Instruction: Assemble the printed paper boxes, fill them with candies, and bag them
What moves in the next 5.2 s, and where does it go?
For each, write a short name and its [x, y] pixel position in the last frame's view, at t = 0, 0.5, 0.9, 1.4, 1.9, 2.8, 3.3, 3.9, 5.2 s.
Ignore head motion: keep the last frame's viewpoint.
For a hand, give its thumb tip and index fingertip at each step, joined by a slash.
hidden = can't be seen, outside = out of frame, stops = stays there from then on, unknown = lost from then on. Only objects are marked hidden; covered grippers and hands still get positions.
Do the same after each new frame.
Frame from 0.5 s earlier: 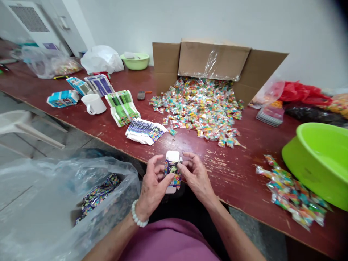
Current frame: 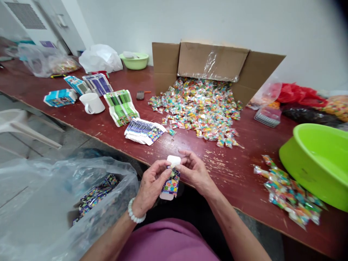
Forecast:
purple printed paper box: [171, 181] [166, 184] [165, 182] [165, 181] [162, 181] [157, 174] [156, 160] [175, 182] [169, 185]
green wrapped candy: [171, 132] [171, 132] [171, 132] [171, 132] [171, 132] [171, 131] [172, 158] [180, 169] hidden
left hand: [172, 171]/[170, 166] [164, 162]/[174, 162] [166, 161]/[176, 162] [163, 159]/[175, 164] [163, 160]/[175, 168] [161, 167]/[158, 161] [153, 155]/[148, 153] [179, 190]/[183, 176] [170, 162]/[179, 169]
right hand: [177, 167]/[178, 159] [173, 170]/[174, 172] [173, 169]/[174, 173] [171, 168]/[171, 170] [170, 169]/[171, 173] [170, 132]/[173, 131] [175, 158]/[175, 157] [184, 171]/[183, 167] [178, 177]/[175, 178]

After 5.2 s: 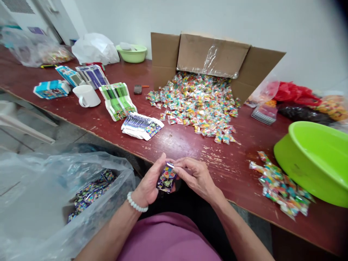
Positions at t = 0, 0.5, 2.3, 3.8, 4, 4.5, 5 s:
purple printed paper box: hidden hidden [146, 136] [161, 166] [163, 164] [161, 166] [158, 164]
purple printed paper box: hidden hidden hidden hidden hidden [172, 167] [177, 146]
left hand: [168, 156]/[177, 164] [170, 158]/[179, 162] [106, 164]/[106, 158] [172, 181]/[174, 165] [176, 182]/[175, 162] [168, 161]/[174, 160] [167, 172]/[168, 164]
right hand: [175, 171]/[173, 172] [172, 167]/[175, 168] [163, 128]/[166, 129] [157, 168]/[159, 155] [156, 169]/[160, 153] [171, 158]/[167, 148] [166, 153]/[174, 138]

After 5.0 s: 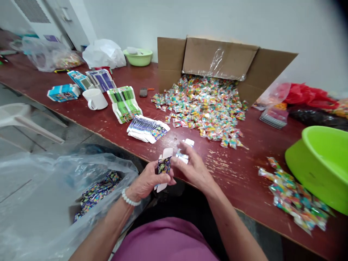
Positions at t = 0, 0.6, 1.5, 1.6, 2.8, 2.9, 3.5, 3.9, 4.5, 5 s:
purple printed paper box: [164, 168] [170, 165] [171, 183] [171, 183] [175, 181] [172, 180] [173, 172] [175, 176] [182, 184] [180, 188]
colorful wrapped candy: hidden hidden hidden hidden hidden hidden [222, 148] [195, 175] hidden hidden
left hand: [174, 177]/[174, 168] [182, 172]/[177, 166] [175, 169]/[172, 165] [175, 169]/[171, 163] [183, 169]/[183, 165] [180, 169]/[181, 165] [171, 169]/[166, 162] [176, 180]/[174, 169] [185, 192]/[190, 176] [184, 169]/[189, 178]
right hand: [173, 158]/[181, 141] [176, 159]/[176, 163] [181, 167]/[180, 168] [181, 167]/[181, 169] [197, 157]/[194, 156] [213, 148]/[213, 144] [226, 150]/[223, 148] [199, 174]/[196, 173] [194, 171]/[193, 166] [191, 177]/[185, 175]

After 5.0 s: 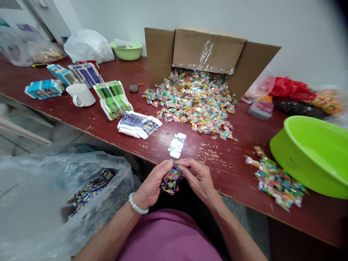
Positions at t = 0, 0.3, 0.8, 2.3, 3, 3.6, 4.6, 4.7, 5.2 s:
purple printed paper box: [177, 145] [177, 145] [177, 145] [160, 171] [164, 175] [166, 181] [169, 170] [170, 173] [167, 181]
left hand: [173, 161]/[179, 169] [172, 161]/[180, 163] [170, 160]/[179, 160] [151, 165]/[168, 174] [177, 191]/[175, 180] [175, 192]/[176, 182] [176, 174]/[165, 154] [175, 174]/[168, 158] [168, 169]/[170, 167]
right hand: [180, 168]/[175, 167] [177, 170]/[175, 169] [175, 166]/[175, 170] [168, 183]/[160, 181] [174, 176]/[168, 172] [173, 183]/[170, 184] [176, 164]/[176, 158] [177, 163]/[175, 161] [173, 168]/[173, 159]

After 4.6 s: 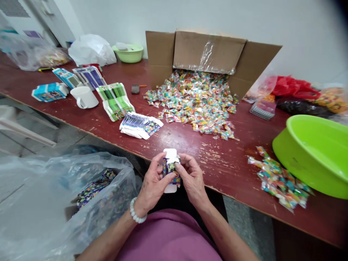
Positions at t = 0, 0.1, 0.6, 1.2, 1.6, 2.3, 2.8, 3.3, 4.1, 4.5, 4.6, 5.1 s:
purple printed paper box: [171, 170] [171, 173] [169, 180] [165, 179] [166, 181] [168, 179] [170, 178] [166, 162] [171, 157] [167, 163] [169, 166] [172, 170]
yellow wrapped candy: hidden hidden hidden hidden hidden hidden hidden hidden [202, 140] [196, 147] [186, 154] [178, 162]
left hand: [177, 173]/[167, 154] [176, 174]/[170, 158] [169, 169]/[172, 167] [163, 160]/[172, 166] [167, 163]/[175, 169] [164, 157]/[176, 161] [172, 156]/[180, 161] [173, 154]/[166, 148] [167, 166]/[170, 161] [171, 170]/[173, 160] [173, 174]/[176, 163] [174, 179]/[179, 169]
right hand: [177, 164]/[177, 158] [178, 163]/[177, 161] [174, 167]/[175, 159] [173, 168]/[173, 168] [171, 168]/[172, 160] [173, 164]/[175, 168] [173, 173]/[171, 171] [218, 138]/[223, 129] [199, 143]/[200, 140] [195, 149]/[196, 149] [187, 155]/[187, 154] [180, 161]/[180, 156]

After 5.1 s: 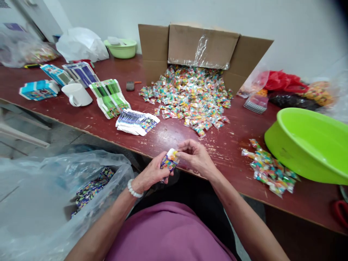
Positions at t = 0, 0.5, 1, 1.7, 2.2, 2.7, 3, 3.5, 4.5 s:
purple printed paper box: [169, 164] [164, 172] [166, 173] [165, 173] [160, 173] hidden hidden hidden hidden
purple printed paper box: hidden hidden hidden hidden [146, 124] [146, 124] [146, 124] [149, 122] [172, 159]
left hand: [171, 172]/[175, 162] [164, 153]/[173, 165] [166, 153]/[175, 162] [163, 151]/[177, 162] [163, 154]/[172, 154] [114, 150]/[114, 144] [148, 128]/[141, 124] [148, 129]/[142, 127] [177, 168]/[182, 164]
right hand: [176, 155]/[176, 150] [170, 161]/[169, 162] [170, 157]/[169, 159] [168, 160]/[169, 162] [162, 173]/[162, 162] [177, 155]/[178, 151] [179, 157]/[178, 154] [179, 156]/[177, 154] [177, 146]/[174, 145]

